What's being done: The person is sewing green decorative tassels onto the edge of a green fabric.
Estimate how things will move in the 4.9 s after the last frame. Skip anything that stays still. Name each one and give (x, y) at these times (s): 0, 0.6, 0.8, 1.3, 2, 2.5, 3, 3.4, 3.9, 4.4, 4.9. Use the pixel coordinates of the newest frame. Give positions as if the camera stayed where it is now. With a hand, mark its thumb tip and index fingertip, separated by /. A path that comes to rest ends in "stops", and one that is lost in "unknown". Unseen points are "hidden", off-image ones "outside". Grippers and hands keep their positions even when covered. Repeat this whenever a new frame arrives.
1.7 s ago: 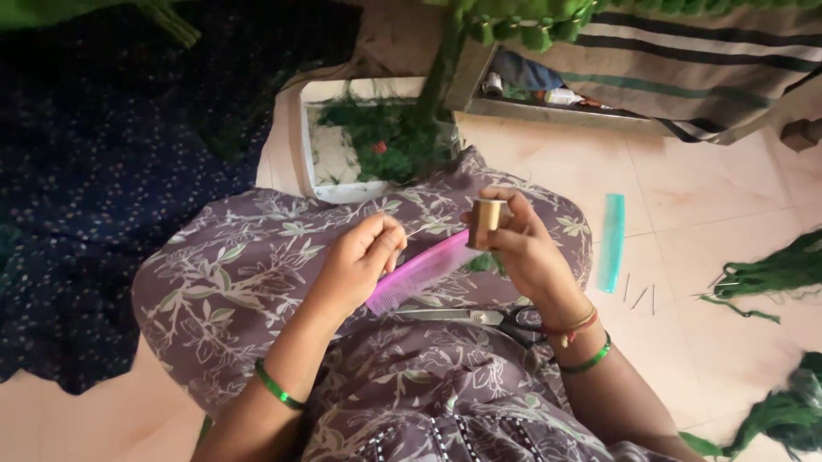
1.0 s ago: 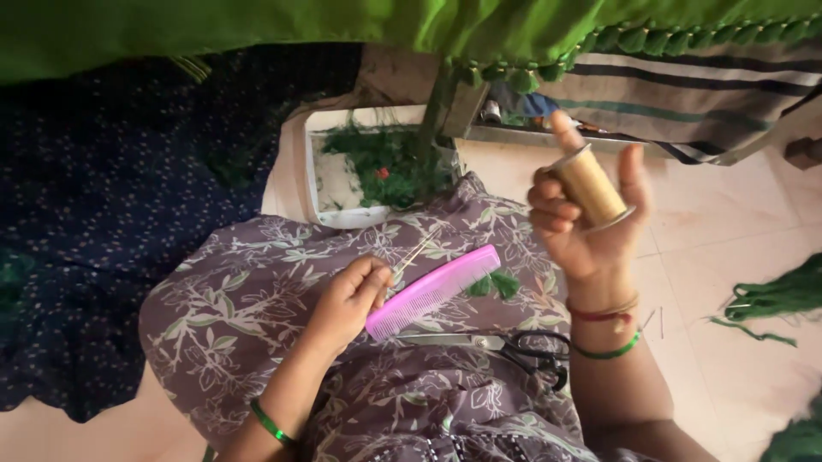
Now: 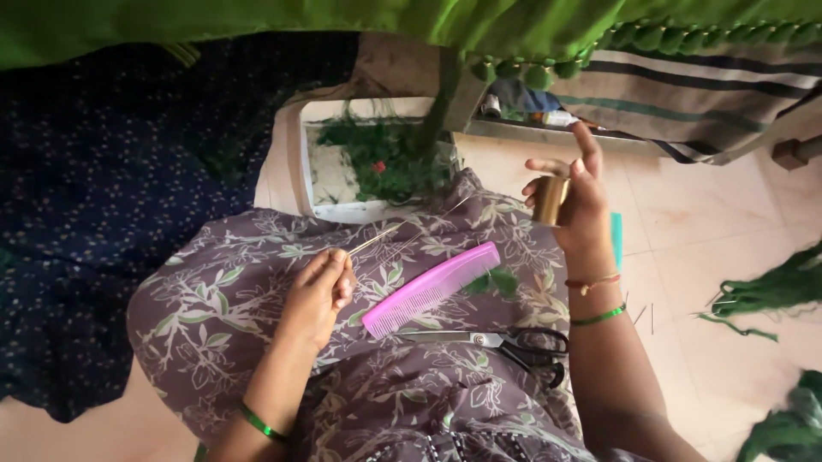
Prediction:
gold thread spool: (552, 201) (482, 332) (562, 195) (561, 207) (533, 257) (556, 212) (513, 388) (531, 164) (529, 176) (520, 175) (526, 197)
length of gold thread: (398, 227) (416, 238) (423, 243) (391, 226) (441, 246) (404, 225) (403, 226) (402, 227) (407, 225) (400, 224) (399, 227)
left hand: (342, 254)/(350, 268) (423, 262)/(433, 277) (377, 270)/(381, 285) (333, 247)/(340, 258) (406, 279)/(414, 287) (339, 250)/(345, 260) (424, 260)/(431, 274) (353, 250)/(361, 267) (344, 255)/(351, 269) stops
right hand: (579, 162)/(570, 133) (513, 343)/(419, 253) (615, 162)/(553, 121) (591, 169)/(553, 160) (590, 213)/(484, 173) (577, 170)/(546, 173) (523, 343)/(414, 278) (555, 140)/(511, 126) (522, 170)/(516, 167) (528, 170)/(518, 167) (543, 191)/(540, 189)

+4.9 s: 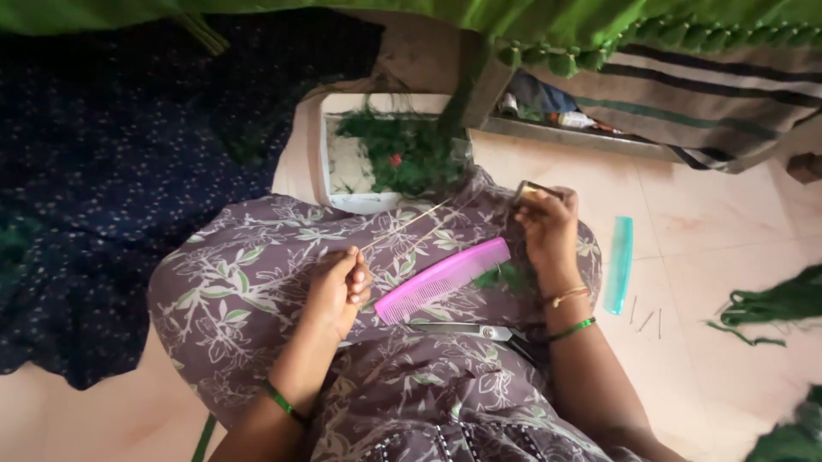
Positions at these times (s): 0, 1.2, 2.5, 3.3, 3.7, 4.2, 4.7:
gold thread spool: (537, 198) (376, 384) (422, 342) (536, 194) (526, 220) (492, 287) (535, 191)
left hand: (354, 251)/(358, 263) (411, 253)/(421, 265) (375, 245)/(382, 253) (356, 255)/(355, 272) (353, 252)/(352, 270) (396, 271)/(404, 283) (345, 249)/(349, 263)
right hand: (554, 192)/(551, 190) (395, 427)/(332, 338) (423, 355)/(379, 301) (532, 171)/(522, 173) (540, 176)/(521, 153) (477, 242)/(411, 227) (551, 148)/(529, 162)

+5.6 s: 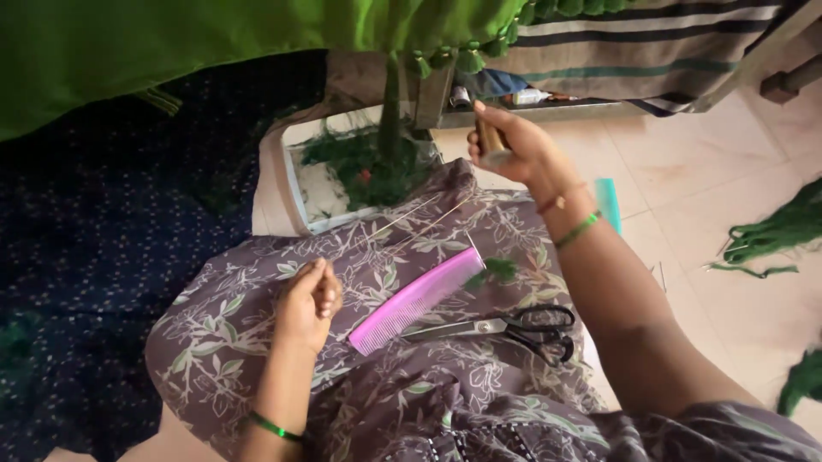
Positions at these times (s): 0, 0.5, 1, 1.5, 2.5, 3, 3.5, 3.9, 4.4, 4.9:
gold thread spool: (491, 139) (435, 265) (488, 142) (393, 328) (408, 230) (492, 169) (488, 158) (407, 279) (495, 173) (429, 201)
length of gold thread: (396, 222) (397, 224) (398, 226) hidden hidden (402, 223) (390, 229) (384, 225) (376, 221) hidden
left hand: (323, 263)/(331, 280) (344, 245)/(352, 253) (327, 268)/(334, 282) (357, 240)/(368, 249) (372, 260)/(379, 263) (318, 245)/(330, 257) (333, 266)/(338, 286) (361, 229)/(368, 248) (314, 253)/(322, 264) (388, 254)/(393, 249)
right hand: (477, 114)/(467, 122) (436, 267)/(426, 196) (481, 118)/(474, 129) (411, 315)/(376, 250) (410, 270)/(368, 190) (476, 189)/(498, 130) (481, 139)/(478, 133) (421, 269)/(411, 175) (488, 145)/(490, 141) (427, 259)/(388, 164)

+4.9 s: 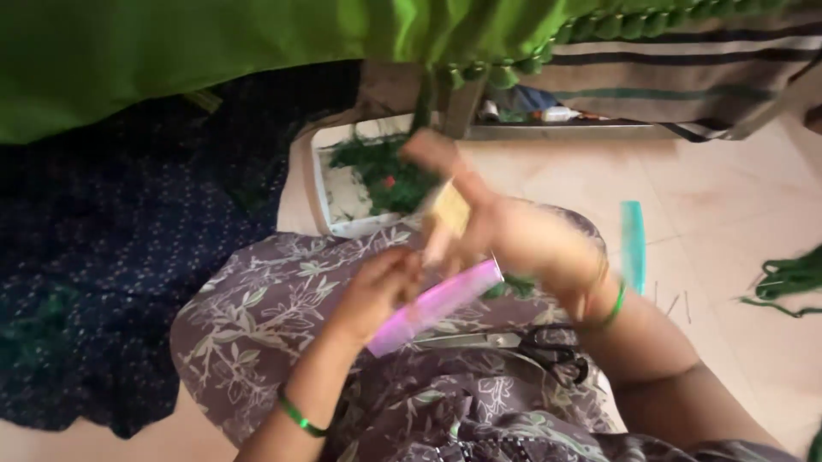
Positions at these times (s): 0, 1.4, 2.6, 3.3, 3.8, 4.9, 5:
gold thread spool: (447, 209) (614, 233) (595, 286) stops
black-handled scissors: (502, 340) (502, 340) (502, 340) (492, 337) (539, 336) (509, 236) (502, 226)
length of gold thread: hidden (412, 234) (470, 227) (465, 212) (452, 210) (436, 206) (442, 208)
left hand: (402, 259)/(408, 255) (342, 245)/(349, 255) (456, 286)/(479, 256) (464, 242)/(461, 242) (446, 233)/(447, 237) (400, 209)/(411, 213) (404, 213)/(414, 217)
right hand: (441, 266)/(408, 171) (581, 241)/(599, 206) (444, 299)/(436, 286) (555, 381)/(536, 338) (555, 404)/(560, 387) (508, 292)/(547, 272) (497, 279)/(537, 262)

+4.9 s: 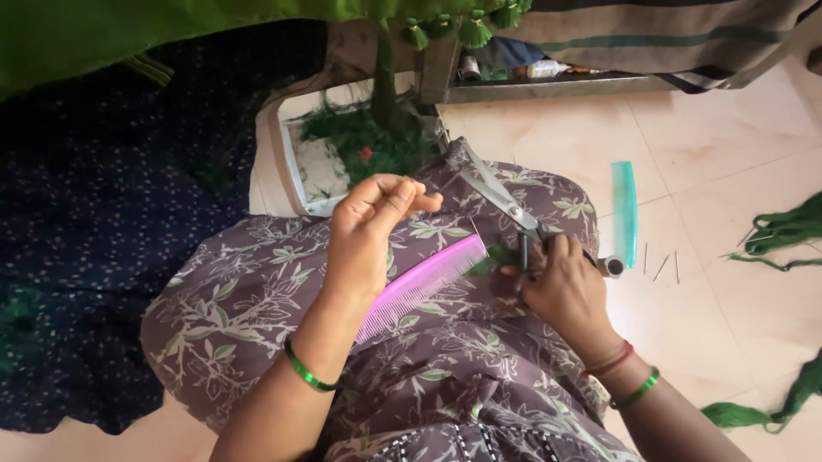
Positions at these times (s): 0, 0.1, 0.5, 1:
black-handled scissors: (518, 214) (510, 204) (537, 178) (550, 204)
length of gold thread: (443, 184) (450, 186) (477, 154) (380, 149)
left hand: (405, 187)/(416, 192) (409, 191)/(420, 196) (407, 173)/(419, 176) (313, 124)/(328, 124)
right hand: (514, 272)/(554, 250) (503, 258)/(544, 240) (514, 223)/(541, 224) (539, 257)/(569, 242)

